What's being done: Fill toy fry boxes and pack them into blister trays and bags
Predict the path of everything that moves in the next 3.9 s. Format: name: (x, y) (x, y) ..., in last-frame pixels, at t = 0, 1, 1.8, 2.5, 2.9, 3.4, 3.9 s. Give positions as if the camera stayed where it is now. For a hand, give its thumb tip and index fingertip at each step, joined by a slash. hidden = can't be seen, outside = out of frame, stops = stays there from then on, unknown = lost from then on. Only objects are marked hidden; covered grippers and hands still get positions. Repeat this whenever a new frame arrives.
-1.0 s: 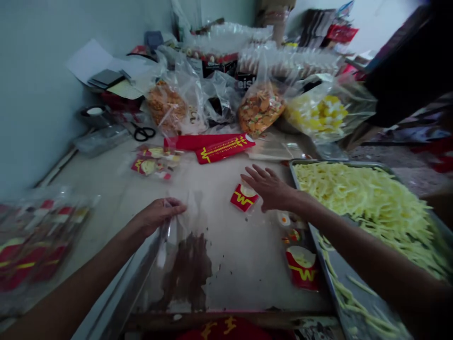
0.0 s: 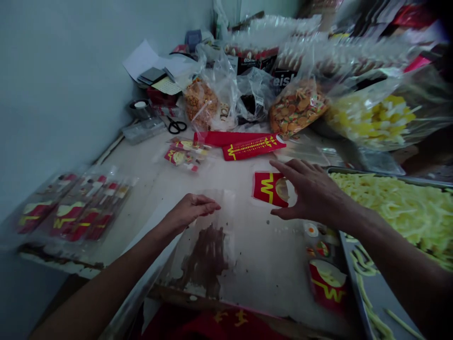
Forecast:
blister tray with red fry box: (276, 189) (278, 188) (252, 210) (215, 225) (218, 221) (209, 228) (201, 223)
clear plastic bag: (209, 236) (229, 247) (204, 243) (178, 246) (195, 226) (190, 217) (190, 220)
left hand: (220, 207)/(219, 208) (236, 214)/(225, 213) (226, 206)/(216, 205) (207, 212)/(214, 209) (206, 228)/(205, 214) (212, 234)/(216, 235) (213, 231)/(218, 233)
right hand: (272, 207)/(268, 162) (272, 209)/(270, 160) (255, 227)/(247, 192) (216, 242)/(212, 203) (231, 248)/(235, 214) (222, 254)/(232, 220) (226, 238)/(229, 243)

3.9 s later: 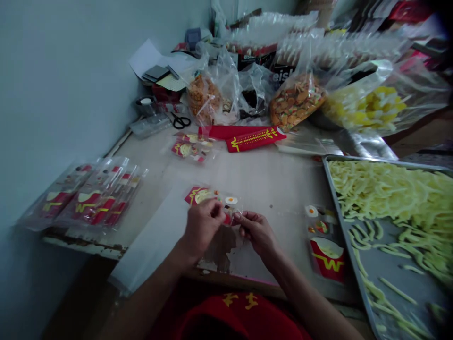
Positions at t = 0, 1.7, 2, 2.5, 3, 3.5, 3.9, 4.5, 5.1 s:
blister tray with red fry box: (212, 202) (173, 161) stops
blister tray with red fry box: (324, 244) (300, 234) (291, 227) (320, 211) (309, 210) (297, 229) (285, 249) (271, 235) (274, 231)
clear plastic bag: (204, 197) (167, 159) stops
clear plastic bag: hidden (224, 246) (218, 239) (232, 240) (243, 253) (229, 238) (233, 245) (243, 225) (239, 194)
left hand: (223, 211)/(226, 214) (242, 233)/(233, 234) (240, 214)/(232, 216) (258, 222)/(246, 218) (266, 239)/(256, 231) (261, 225)/(251, 207) (254, 238)/(254, 222) (259, 213)/(263, 202) (254, 223)/(259, 211)
right hand: (235, 216)/(237, 222) (326, 259)/(294, 217) (299, 241)/(280, 208) (315, 229)/(320, 182) (309, 224)/(317, 186) (302, 245)/(292, 205) (292, 263)/(273, 222) (265, 261)/(277, 218) (267, 255)/(283, 229)

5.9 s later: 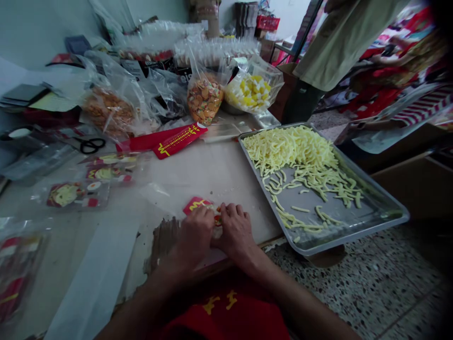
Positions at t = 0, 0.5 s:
clear plastic bag: (178, 201) (188, 208)
left hand: (208, 218)/(211, 220) (198, 211)/(201, 213)
right hand: (213, 232)/(221, 206) (225, 217)/(222, 223)

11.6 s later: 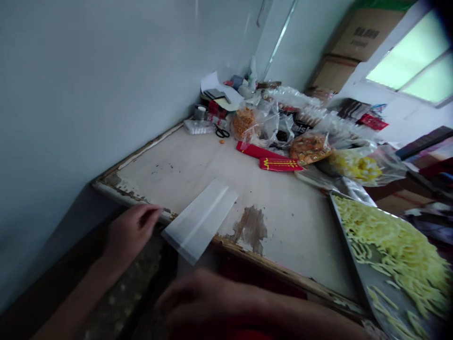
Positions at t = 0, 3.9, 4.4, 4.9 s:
stack of clear blister trays: (200, 127) (227, 126) (303, 159) (244, 147)
left hand: (174, 212)/(171, 202) (200, 145)/(201, 129) (229, 165)/(219, 165) unknown
right hand: (171, 317)/(162, 306) (277, 185)/(288, 152) unknown

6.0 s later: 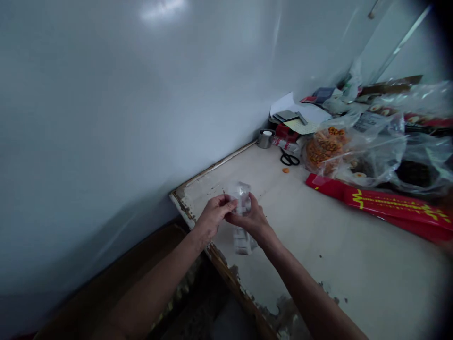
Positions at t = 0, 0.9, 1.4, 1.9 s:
stack of clear blister trays: (241, 219) (311, 259) (282, 251) (327, 260)
clear blister tray: hidden hidden (272, 228) (264, 224)
left hand: (237, 200)/(235, 204) (233, 215)/(230, 202) (262, 230)/(261, 226) (253, 210)/(246, 209)
right hand: (228, 218)/(249, 193) (300, 245)/(296, 240) (265, 248)/(282, 218) (313, 248)/(310, 237)

